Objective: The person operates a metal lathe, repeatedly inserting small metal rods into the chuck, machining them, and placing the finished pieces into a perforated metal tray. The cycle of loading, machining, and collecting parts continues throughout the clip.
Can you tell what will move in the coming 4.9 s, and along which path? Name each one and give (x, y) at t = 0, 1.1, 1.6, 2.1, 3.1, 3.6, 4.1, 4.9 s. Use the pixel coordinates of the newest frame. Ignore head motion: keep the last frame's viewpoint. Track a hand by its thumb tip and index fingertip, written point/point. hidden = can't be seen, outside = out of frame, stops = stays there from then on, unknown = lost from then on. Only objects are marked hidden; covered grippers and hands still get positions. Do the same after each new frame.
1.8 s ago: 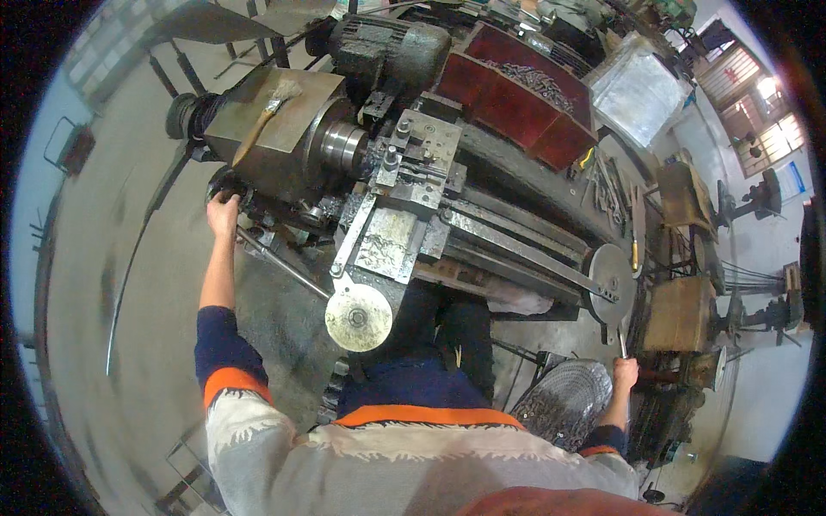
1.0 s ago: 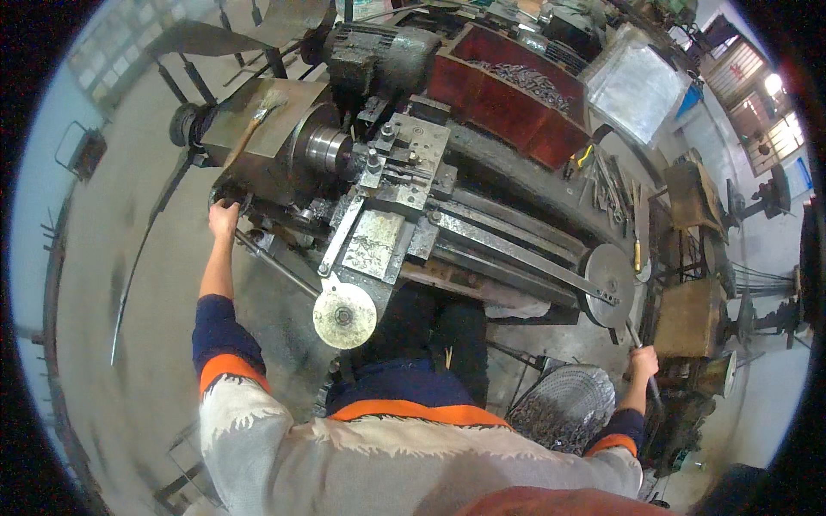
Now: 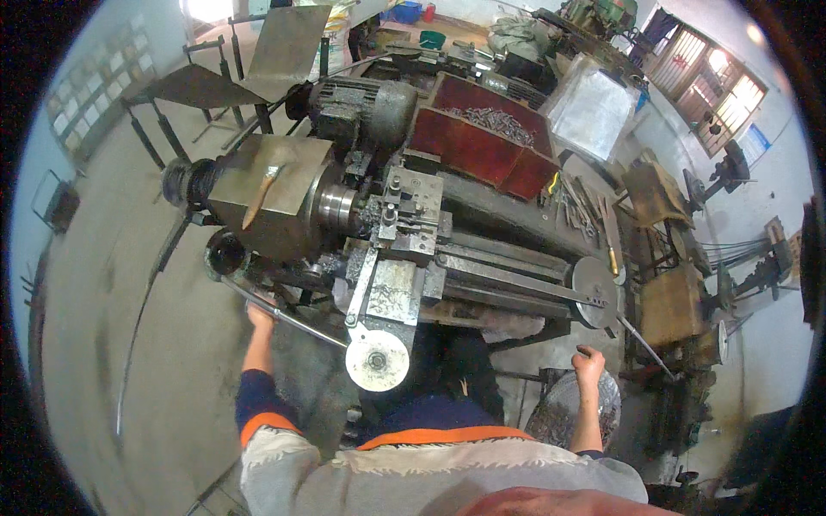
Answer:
long steel chuck clamping lever: (150, 284) (185, 289) (185, 280) (175, 264) (165, 267) (186, 337) (186, 337) (179, 317)
small hollow metal rod: (364, 212) (351, 207) (514, 126) hidden hidden hidden hidden hidden
small hollow metal rod: hidden hidden hidden hidden (565, 394) (487, 314) (439, 304) (362, 209)
left hand: (270, 299)/(263, 297) (193, 345)/(177, 353) (191, 336)/(187, 335) (176, 325)/(176, 326) (176, 319)/(167, 313) (452, 311)/(442, 297) (435, 307)/(423, 309) (189, 376)/(174, 364)
right hand: (576, 358)/(580, 348) (360, 221)/(361, 210) (507, 160)/(505, 140) (609, 342)/(610, 333) (553, 408)/(556, 398) (494, 358)/(488, 322) (468, 327)/(446, 317) (377, 221)/(368, 215)

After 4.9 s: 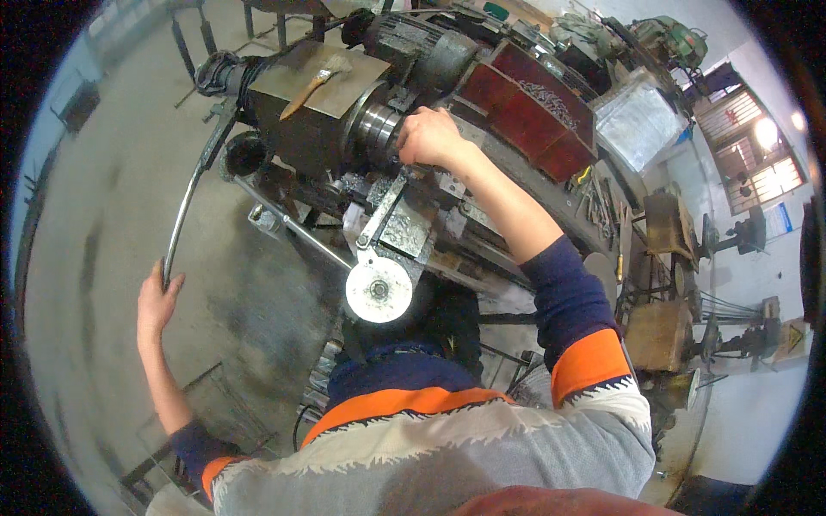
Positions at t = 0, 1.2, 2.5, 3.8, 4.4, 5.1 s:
long steel chuck clamping lever: (183, 206) (155, 174) stops
cross-slide lever with pale disc: (294, 226) (294, 226) (303, 231) (287, 232) (270, 295) (268, 283)
carriage feed lever with gray disc: (630, 357) (630, 357) (624, 361) (607, 366) (597, 376) (594, 374)
lathe carriage with tool holder block: (432, 178) (432, 178) (439, 155) (434, 151) (429, 175) (424, 171)
left hand: (177, 273)/(164, 258) (130, 207)/(129, 206) (254, 174)/(253, 183) (241, 178)/(240, 182) (197, 282)/(195, 281) (196, 263)/(199, 264)
right hand: (412, 155)/(404, 148) (552, 223)/(550, 198) (611, 361)/(619, 355) (602, 370)/(608, 376) (591, 386)/(592, 394) (583, 387)/(587, 394)

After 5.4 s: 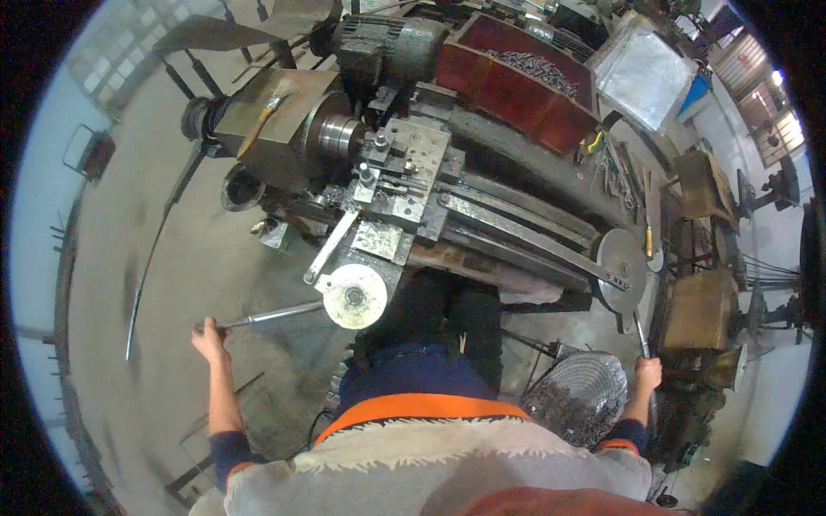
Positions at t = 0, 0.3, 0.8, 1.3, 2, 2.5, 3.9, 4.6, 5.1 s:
long steel chuck clamping lever: (164, 219) (164, 219) (164, 219) (164, 219) (166, 244) (186, 265) (173, 245) (154, 234) (160, 222)
carriage feed lever with gray disc: (647, 355) (651, 354) (632, 362) stops
left hand: (208, 317)/(210, 321) (211, 305)/(208, 306) (277, 230)/(269, 233) (260, 239)/(253, 232) (164, 268)/(156, 278) (198, 290)/(191, 301) (175, 254)/(168, 247) (141, 273)/(140, 264) (260, 234)/(254, 227)
right hand: (643, 358)/(649, 363) (645, 350)/(659, 347) (596, 371)/(603, 365) (592, 225)/(595, 203) (368, 145)/(372, 138) (378, 143)/(387, 134) (378, 149)/(377, 142) (374, 145)/(381, 140) (505, 177)/(504, 157)

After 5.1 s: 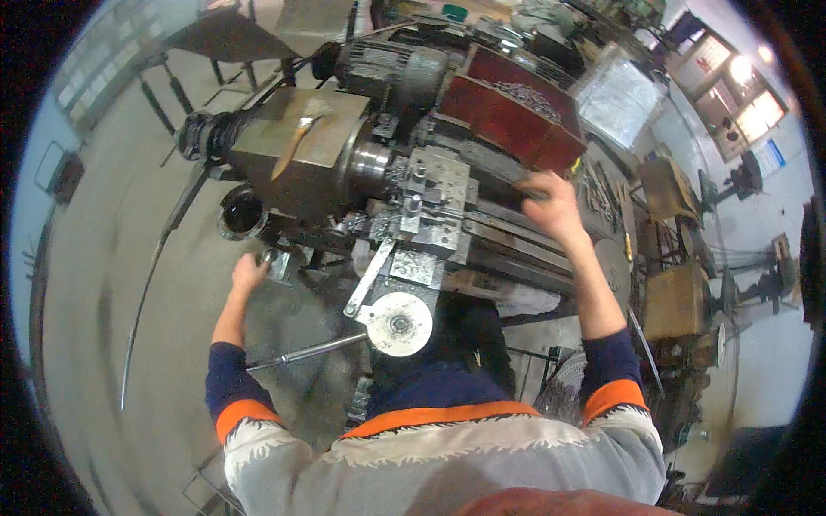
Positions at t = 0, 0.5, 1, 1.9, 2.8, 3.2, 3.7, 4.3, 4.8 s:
long steel chuck clamping lever: (159, 248) (159, 248) (159, 248) (159, 248) (159, 248) (159, 248) (159, 248) (159, 248) (149, 273)
cross-slide lever with pale disc: (303, 353) (303, 353) (293, 345) (289, 338) (308, 287) (311, 286) (303, 280) stops
carriage feed lever with gray disc: (648, 353) (647, 324) (626, 345) (628, 341) (624, 344) (650, 323) stops
lathe carriage with tool holder block: (434, 200) (434, 200) (433, 196) (433, 197) (434, 181) (433, 181) (433, 187) stops
small metal switch handle: (267, 258) (261, 261) (261, 261) (261, 261) hidden hidden (263, 266) (267, 270) (267, 278)
left hand: (258, 267)/(249, 259) (229, 302)/(221, 290) (209, 325)/(211, 324) (208, 318)/(204, 314) (244, 229)/(238, 226) (249, 228)/(245, 228) (263, 270)/(252, 266) (263, 272)/(257, 268) (138, 307)/(128, 307)
right hand: (524, 205)/(522, 187) (630, 312)/(636, 301) (622, 350)/(626, 349) (622, 349)/(627, 351) (618, 349)/(625, 352) (639, 316)/(646, 315) (600, 350)/(611, 341) (605, 260)/(609, 243) (393, 177)/(396, 170)

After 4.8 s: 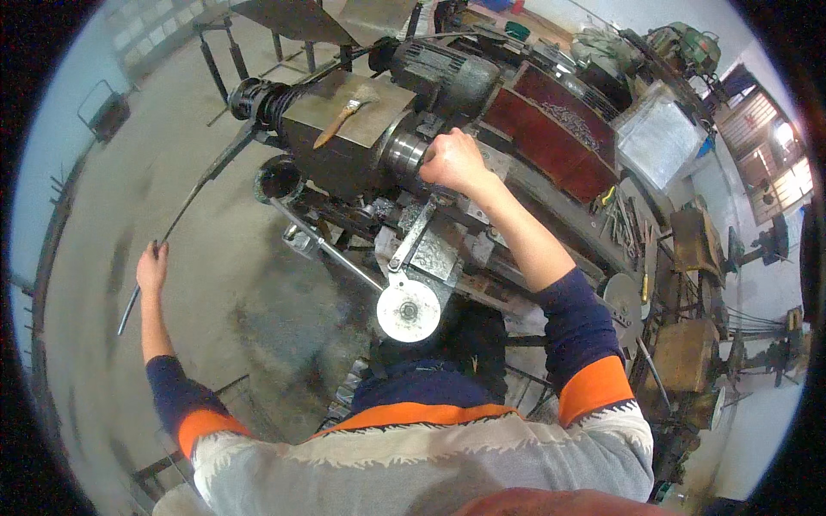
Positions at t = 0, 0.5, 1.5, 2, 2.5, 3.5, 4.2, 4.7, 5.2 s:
long steel chuck clamping lever: (185, 206) (224, 214) (220, 240) stops
small hollow metal rod: (426, 160) (422, 159) (520, 262) (519, 262) (550, 221) hidden hidden hidden hidden
small hollow metal rod: hidden hidden hidden hidden hidden hidden (583, 434) (599, 393) (524, 274)
left hand: (165, 236)/(155, 234) (210, 263)/(197, 279) (513, 270)/(527, 256) (511, 267)/(521, 258) (437, 242)/(439, 233) (357, 220)/(351, 212) (349, 216)/(344, 207) (373, 213)/(371, 204) (518, 279)/(507, 274)
right hand: (435, 169)/(438, 163) (429, 173)/(434, 162) (534, 313)/(519, 275) (526, 310)/(519, 276) (559, 256)/(555, 230) (597, 439)/(596, 443) (568, 441)/(571, 439) (584, 408)/(592, 395) (527, 316)/(524, 288)

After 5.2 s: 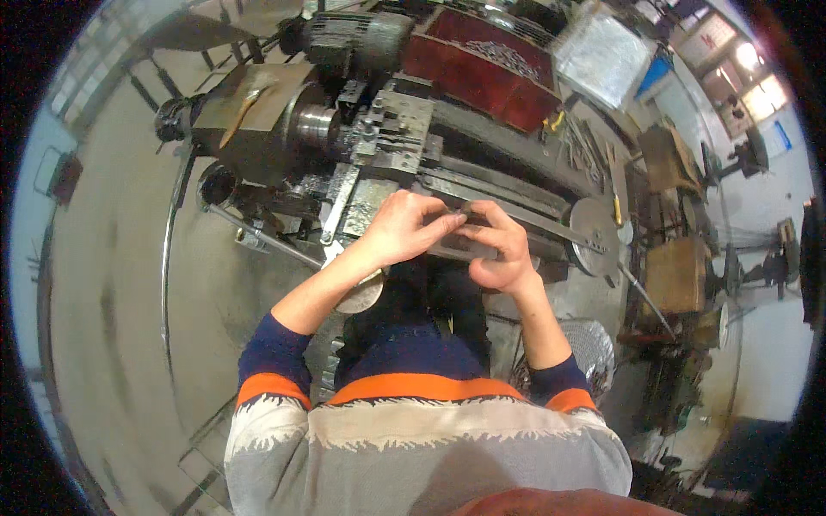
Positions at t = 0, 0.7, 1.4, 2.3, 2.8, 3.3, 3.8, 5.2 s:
long steel chuck clamping lever: (167, 258) (167, 258) (167, 258) (167, 258) (166, 241) (168, 262) (138, 247) (125, 245)
carriage feed lever with gray disc: (645, 297) (645, 297) (645, 297) (645, 297) hidden hidden hidden (632, 277)
small hollow metal rod: (458, 215) (339, 187) (337, 173) (333, 175) (349, 132) (344, 127) (355, 124) hidden
left hand: (452, 223)/(442, 220) (335, 194)/(331, 184) (322, 172)/(345, 176) (325, 173)/(336, 183) (164, 262)/(153, 251) (176, 308)/(166, 313) (121, 296)/(120, 292) (243, 240)/(239, 238)
right hand: (473, 260)/(461, 230) (368, 205)/(352, 198) (367, 213)/(337, 186) (370, 195)/(344, 186) (364, 144)/(357, 134) (361, 143)/(350, 132) (364, 140)/(358, 129) (580, 248)/(580, 233)

